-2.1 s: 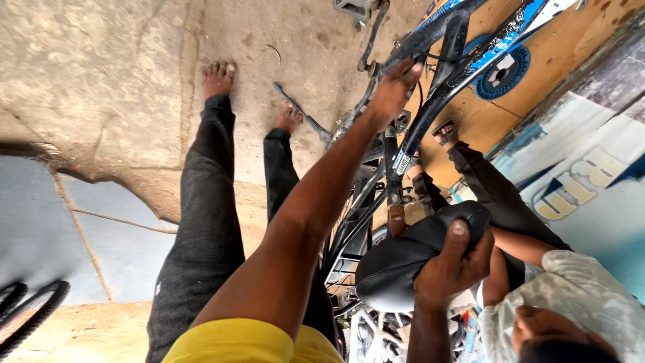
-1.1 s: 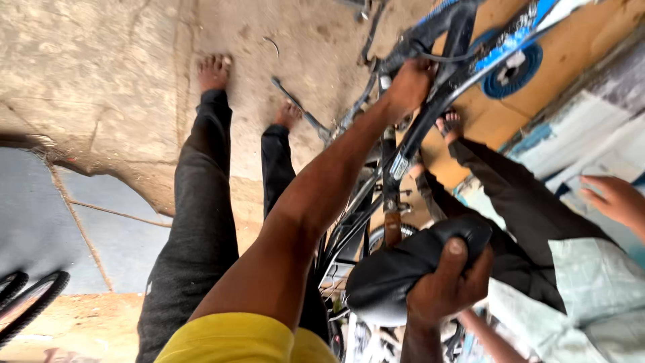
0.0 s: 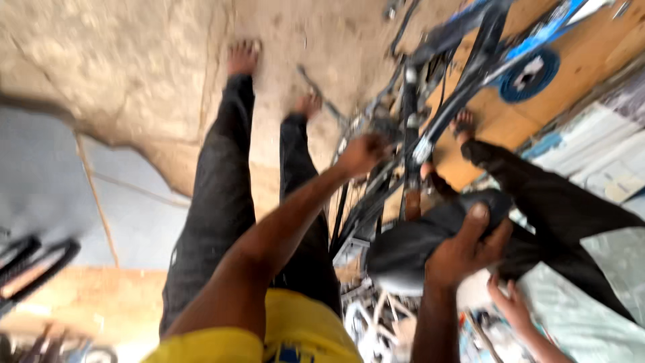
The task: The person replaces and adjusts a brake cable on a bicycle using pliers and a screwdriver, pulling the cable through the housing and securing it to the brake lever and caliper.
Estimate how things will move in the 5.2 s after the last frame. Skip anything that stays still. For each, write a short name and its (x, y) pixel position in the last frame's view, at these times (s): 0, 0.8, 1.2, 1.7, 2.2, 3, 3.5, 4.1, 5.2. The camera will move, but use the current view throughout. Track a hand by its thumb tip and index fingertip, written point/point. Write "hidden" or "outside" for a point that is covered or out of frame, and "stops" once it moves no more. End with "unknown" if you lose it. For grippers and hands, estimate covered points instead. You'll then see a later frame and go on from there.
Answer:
blue and black bicycle: (453, 103) (442, 111) (453, 102) (478, 91) (482, 108) (542, 120) (440, 93) (432, 76) (471, 70)
black brake cable: (391, 147) (378, 155) (450, 73) (470, 63) (577, 39) outside outside outside hidden
left hand: (383, 153)/(386, 149) (365, 162)/(369, 157) (448, 71)/(449, 62) (472, 63)/(470, 65) (571, 45)/(586, 19) unknown
right hand: (483, 210)/(482, 202) (480, 209)/(478, 204) (481, 211)/(484, 203) (472, 214)/(481, 208) (470, 218)/(479, 211) (481, 214)/(495, 209) (433, 166)/(426, 160) (427, 83)/(423, 79) (446, 82)/(442, 87)

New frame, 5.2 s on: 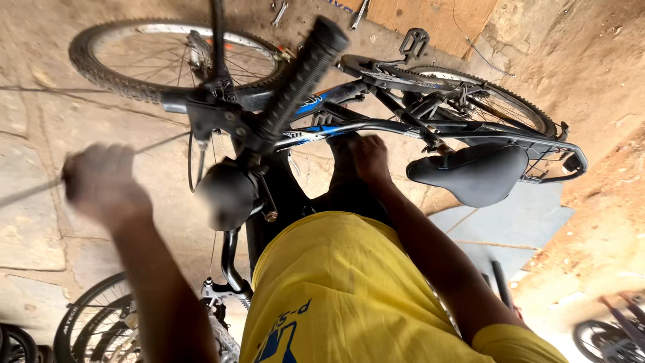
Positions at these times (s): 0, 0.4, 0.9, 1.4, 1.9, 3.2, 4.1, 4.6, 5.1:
blue and black bicycle: (348, 121) (377, 138) (373, 87) (377, 84) (377, 79) (345, 231) (325, 264) (305, 247) (281, 261)
black brake cable: (156, 144) (226, 234) hidden hidden hidden (242, 272) (229, 260) (220, 256) (224, 246)
left hand: (100, 151)/(119, 160) (245, 237)/(220, 227) (152, 80)/(142, 71) (153, 90)/(151, 75) (159, 97)/(163, 81) (233, 240)/(214, 229) (217, 224)/(218, 213) (170, 244)/(158, 241) (127, 250)/(123, 246)
right hand: (352, 145)/(356, 143) (444, 188)/(440, 186) (436, 135)/(431, 136) (442, 87)/(439, 85) (423, 85)/(421, 91) (264, 263)/(252, 273) (251, 304)/(244, 298) (240, 297)/(243, 287) (241, 279)/(247, 276)

